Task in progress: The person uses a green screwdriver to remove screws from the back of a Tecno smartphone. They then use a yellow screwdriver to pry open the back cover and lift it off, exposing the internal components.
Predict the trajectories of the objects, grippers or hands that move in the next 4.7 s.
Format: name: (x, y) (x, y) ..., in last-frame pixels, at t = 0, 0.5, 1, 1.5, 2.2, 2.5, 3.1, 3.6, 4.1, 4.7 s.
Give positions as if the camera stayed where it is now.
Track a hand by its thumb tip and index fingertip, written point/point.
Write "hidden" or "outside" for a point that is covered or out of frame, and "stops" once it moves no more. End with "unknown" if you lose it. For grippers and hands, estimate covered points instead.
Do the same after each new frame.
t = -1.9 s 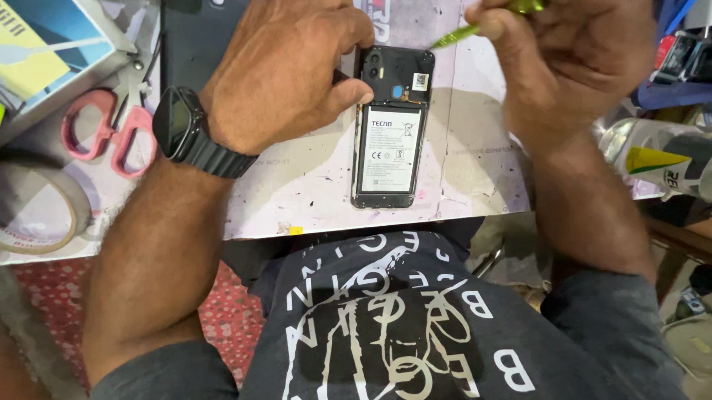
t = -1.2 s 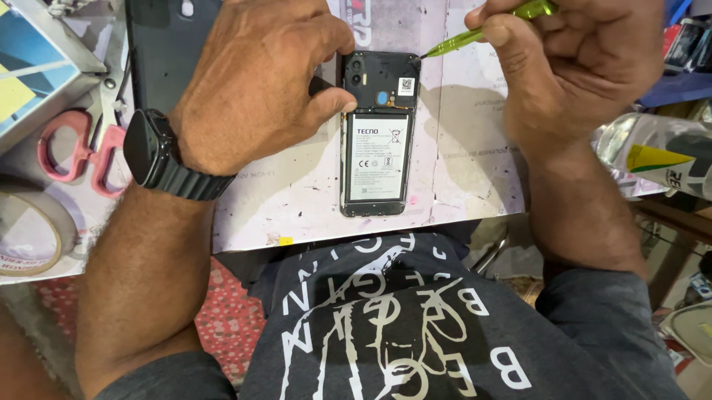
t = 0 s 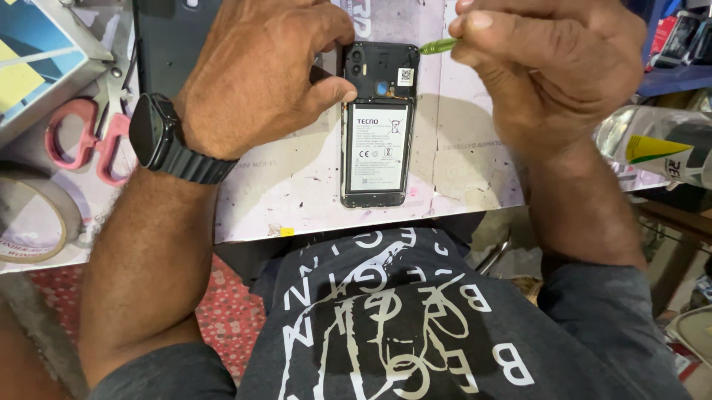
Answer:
green screwdriver: (449, 46) (467, 40) (466, 38) (462, 38) (465, 37) (464, 36) (460, 39) (460, 38) (470, 32) (470, 40)
left hand: (352, 92)/(343, 44) (345, 90)/(340, 46) (346, 92)/(338, 49) (346, 92)/(338, 49) (334, 54)/(340, 40) (334, 58)/(337, 45) (335, 64)/(335, 51) stops
right hand: (454, 46)/(470, 26) (471, 41)/(483, 18) (459, 45)/(484, 13) (463, 43)/(469, 24) (486, 55)/(506, 49) (483, 55)/(501, 39) (460, 50)/(486, 25) (458, 47)/(486, 22) (460, 53)/(485, 24) (450, 48)/(471, 25)

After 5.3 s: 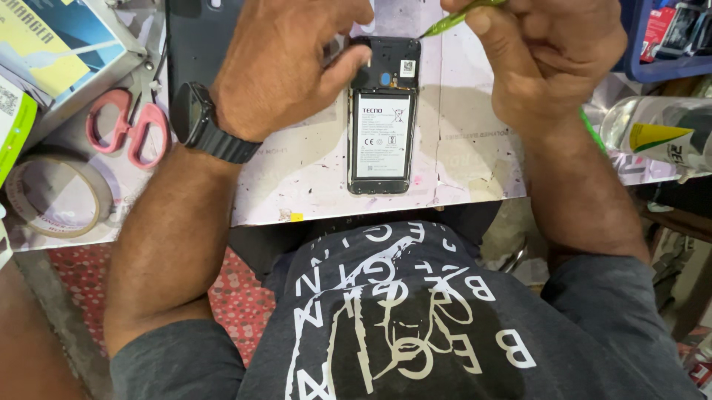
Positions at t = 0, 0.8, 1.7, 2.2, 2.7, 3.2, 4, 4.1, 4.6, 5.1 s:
green screwdriver: (462, 14) (457, 18) (450, 20) (470, 23) (514, 7) (435, 36) (432, 4) (431, 3) (424, 4) (393, 24)
left hand: (360, 54)/(359, 24) (361, 67)/(355, 49) (361, 66)/(355, 48) (376, 79)/(365, 57) (241, 33)/(239, 32) (329, 46)/(287, 40) (358, 88)/(352, 33) (360, 87)/(352, 35) (360, 90)/(347, 42) (357, 92)/(344, 43)
right hand: (477, 13)/outside (477, 2)/(497, 11) (465, 7)/(496, 42) (484, 12)/outside outside (470, 3)/outside outside outside outside (386, 37)/(407, 1)

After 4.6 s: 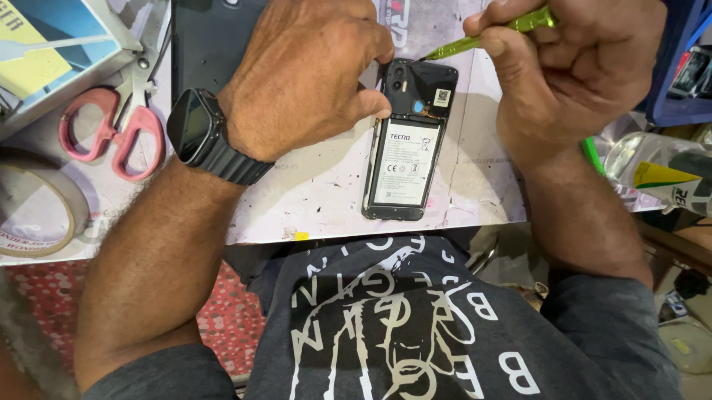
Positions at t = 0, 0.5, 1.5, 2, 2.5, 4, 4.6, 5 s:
green screwdriver: (483, 39) (457, 62) (444, 57) (439, 69) (448, 59) (451, 59) (456, 56) (445, 64)
right hand: (497, 31)/outside (439, 70)/(484, 45) (450, 57)/(461, 35) (438, 81)/(463, 50) (449, 74)/(473, 38) (453, 67)/(474, 36) (453, 58)/(469, 44) (440, 72)/(460, 65)

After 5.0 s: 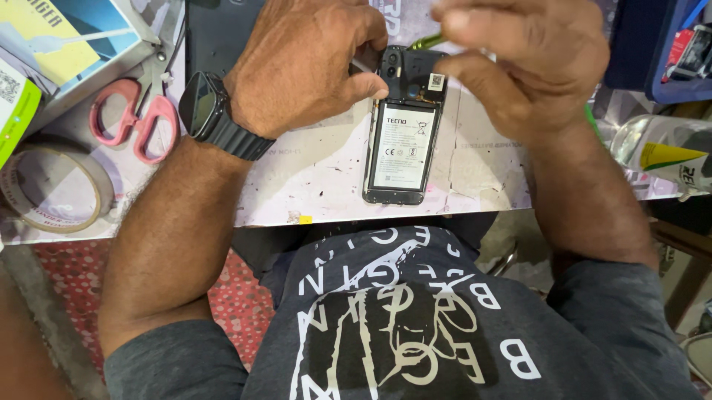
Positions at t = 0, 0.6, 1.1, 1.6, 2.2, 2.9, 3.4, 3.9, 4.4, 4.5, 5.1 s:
green screwdriver: (435, 40) (438, 35) (438, 41) (441, 42) (443, 41) (456, 31) (442, 44) (448, 36) (461, 28) (466, 28) (516, 3)
left hand: (382, 90)/(372, 49) (384, 91)/(371, 52) (385, 91)/(374, 49) (391, 73)/(377, 48) (386, 42)/(375, 35) (372, 14)/(366, 5) (368, 11)/(358, 4) (369, 20)/(357, 12) (363, 32)/(365, 16) (371, 41)/(370, 21) unknown
right hand: (432, 50)/(448, 39) (432, 48)/(449, 29) (435, 51)/(455, 24) (438, 44)/(459, 20) (435, 43)/(451, 19) (452, 34)/(466, 17) (443, 44)/(464, 15) (444, 32)/(460, 12) (467, 27)/(490, 6) (472, 24)/(493, 9) outside

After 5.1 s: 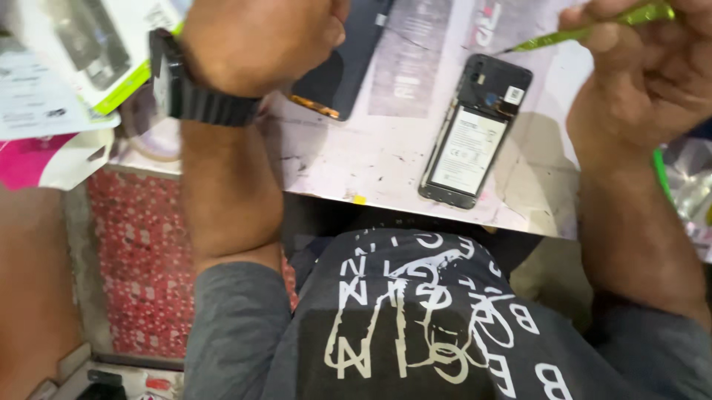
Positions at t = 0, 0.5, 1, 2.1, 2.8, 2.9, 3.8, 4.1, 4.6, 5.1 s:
green screwdriver: (583, 32) (528, 33) (523, 22) (496, 36) (478, 40) (483, 36) (495, 30) (495, 33) (491, 38) (495, 33)
right hand: (604, 27)/outside (540, 27)/(584, 10) (531, 19)/(570, 11) (503, 42)/(526, 13) (483, 46)/(499, 29) (486, 44)/(508, 29) (499, 36)/(512, 29) (504, 37)/(515, 24) (503, 43)/(518, 28) (513, 35)/(521, 27)

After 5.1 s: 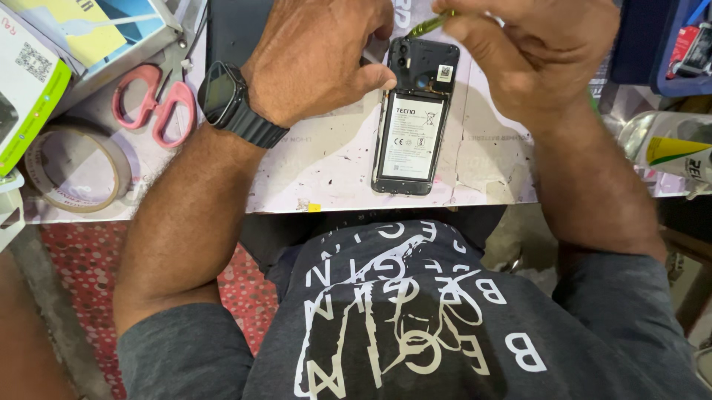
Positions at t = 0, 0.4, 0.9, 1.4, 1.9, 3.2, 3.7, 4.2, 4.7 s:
green screwdriver: (433, 22) (433, 28) (431, 24) (436, 20) (435, 23) (439, 16) (437, 19) (462, 24) (487, 29)
left hand: (391, 76)/(376, 38) (390, 76)/(374, 38) (388, 76)/(371, 43) (388, 75)/(375, 41) (387, 75)/(375, 40) (388, 74)/(375, 38) (374, 57)/(380, 33) (281, 15)/(272, 16) (352, 40)/(342, 21)
right hand: (452, 22)/(458, 13) (441, 34)/(453, 17) (444, 25)/(450, 8) (438, 27)/(445, 15) (443, 27)/(451, 7) (441, 31)/(453, 12) (459, 10)/(462, 8) outside (541, 6)/outside

